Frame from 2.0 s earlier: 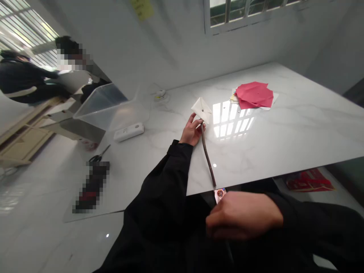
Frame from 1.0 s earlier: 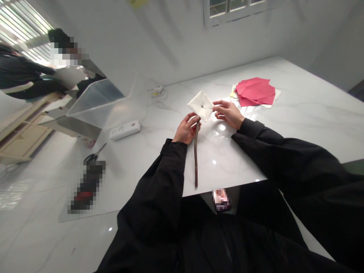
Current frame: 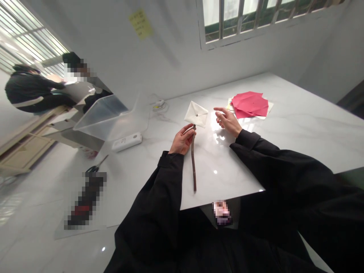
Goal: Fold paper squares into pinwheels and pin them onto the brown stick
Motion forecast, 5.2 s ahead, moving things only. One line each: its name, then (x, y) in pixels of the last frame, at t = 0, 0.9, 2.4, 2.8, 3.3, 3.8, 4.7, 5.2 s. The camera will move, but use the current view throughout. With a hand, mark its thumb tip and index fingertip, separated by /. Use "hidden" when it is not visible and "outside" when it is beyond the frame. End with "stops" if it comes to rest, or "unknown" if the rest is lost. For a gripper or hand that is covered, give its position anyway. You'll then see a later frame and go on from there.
white paper square: (196, 114) (202, 118) (189, 113) (189, 117) (185, 123) (187, 125) (193, 124) (197, 123)
brown stick: (193, 159) (191, 163) (203, 156) (210, 157) (213, 161) (215, 162) (208, 168) (211, 170)
small metal pin: (197, 115) (202, 118) (189, 115) (189, 117) (186, 123) (187, 125) (195, 124) (198, 122)
left hand: (196, 130)/(192, 125) (198, 134)/(195, 128) (194, 130)/(189, 124) (188, 126)/(188, 124) (185, 123)/(185, 120) (186, 125)/(186, 122) (194, 127)/(193, 126) (184, 122)/(188, 123)
right hand: (214, 112)/(213, 110) (214, 113)/(220, 128) (199, 138)/(199, 144) (199, 146)/(200, 150) (201, 153)/(202, 157) (199, 133)/(197, 137) (200, 130)/(203, 129) (204, 125)/(207, 126)

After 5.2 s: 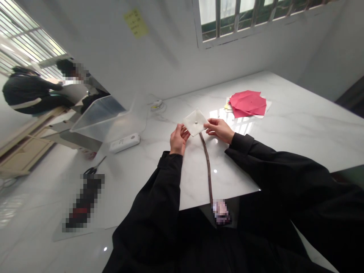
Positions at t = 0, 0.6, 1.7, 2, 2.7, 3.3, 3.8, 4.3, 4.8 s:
small metal pin: (196, 122) (195, 127) (199, 129) (199, 130) (207, 124) (213, 121) hidden hidden hidden
left hand: (182, 122)/(186, 123) (194, 129)/(193, 126) (200, 132)/(197, 128) (200, 132)/(197, 127) (195, 130)/(191, 126) (183, 123)/(184, 124) (199, 130)/(190, 123) (189, 125)/(187, 128) (193, 126)/(188, 126)
right hand: (202, 125)/(205, 126) (200, 131)/(201, 127) (200, 132)/(200, 131) (201, 132)/(199, 132) (209, 126)/(207, 126) (216, 121)/(213, 122) (201, 131)/(204, 114) (205, 125)/(207, 125) (210, 122)/(208, 113)

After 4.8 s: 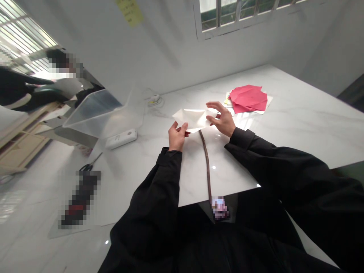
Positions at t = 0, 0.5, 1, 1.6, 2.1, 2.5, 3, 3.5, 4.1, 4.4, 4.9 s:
white paper square: (192, 120) (196, 122) (201, 119) (193, 118) (197, 120) (199, 120) (194, 121) (160, 114) (155, 136) (150, 142) (150, 142)
left hand: (191, 122)/(186, 122) (191, 121)/(189, 121) (193, 128)/(188, 125) (186, 125)/(182, 117) (189, 127)/(186, 118) (190, 128)/(184, 114) (185, 129)/(179, 115) (157, 123)/(156, 113) (165, 145)/(162, 137) (178, 122)/(178, 117) (183, 124)/(185, 126)
right hand: (208, 118)/(207, 108) (208, 124)/(202, 121) (212, 115)/(214, 112) (206, 124)/(199, 123) (207, 116)/(203, 109) (208, 116)/(203, 113) (204, 121)/(202, 115) (205, 119)/(204, 111) (207, 126)/(202, 120) (205, 123)/(201, 121) (237, 104)/(241, 95)

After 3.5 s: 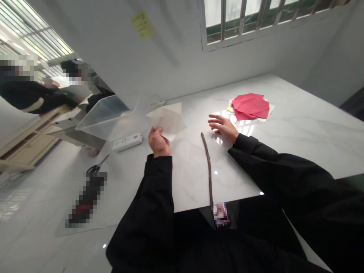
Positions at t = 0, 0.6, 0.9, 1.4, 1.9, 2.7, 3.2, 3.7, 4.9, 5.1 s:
white paper square: (167, 121) (160, 141) (156, 146) stops
red paper square: (251, 105) (251, 105) (251, 105) (251, 105) (250, 106) (248, 105) (215, 113) (203, 128) (200, 128) (202, 132)
left hand: (163, 128)/(162, 118) (169, 149)/(166, 141) (182, 127)/(183, 123) (187, 130)/(189, 131) (189, 130)/(190, 131) (189, 130)/(191, 131) (202, 130)/(188, 116) (189, 123)/(195, 124) (197, 129)/(194, 128) (199, 131)/(196, 127)
right hand: (208, 124)/(207, 117) (210, 131)/(205, 126) (208, 129)/(205, 126) (240, 110)/(244, 102) (248, 109)/(247, 108) (248, 105)/(248, 104) (229, 100)/(227, 99) (208, 124)/(209, 120) (216, 110)/(209, 122) unknown

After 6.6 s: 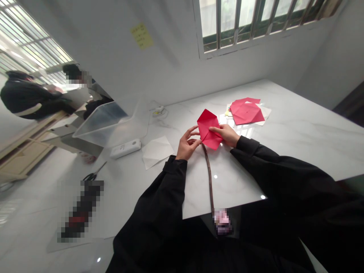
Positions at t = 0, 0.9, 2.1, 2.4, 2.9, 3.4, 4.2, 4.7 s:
red paper square: (209, 129) (205, 134) (202, 138) stops
left hand: (203, 140)/(198, 126) (205, 142)/(198, 129) (203, 140)/(196, 131) (203, 140)/(195, 130) (201, 135)/(200, 135) (203, 139)/(192, 125) (201, 137)/(197, 128) (201, 138)/(196, 129)
right hand: (208, 128)/(209, 130) (204, 137)/(205, 138) (203, 138)/(202, 138) (203, 143)/(203, 143) (203, 142)/(202, 141) (203, 133)/(202, 137) (205, 131)/(206, 134) (206, 131)/(209, 132)

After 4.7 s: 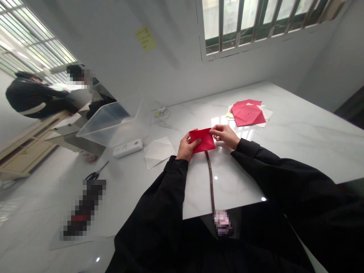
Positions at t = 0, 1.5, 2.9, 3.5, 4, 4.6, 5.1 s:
red paper square: (202, 140) (197, 134) (199, 139) (203, 136) (204, 137) (203, 140) (194, 136)
left hand: (203, 139)/(197, 130) (197, 135)/(193, 133) (202, 137)/(199, 135) (203, 138)/(199, 132) (205, 139)/(201, 134) (204, 139)/(201, 136) (196, 135)/(192, 134)
right hand: (207, 132)/(211, 133) (206, 137)/(208, 135) (203, 138)/(205, 139) (204, 137)/(205, 137) (204, 138)/(204, 138) (204, 142)/(204, 141) (231, 114)/(231, 113)

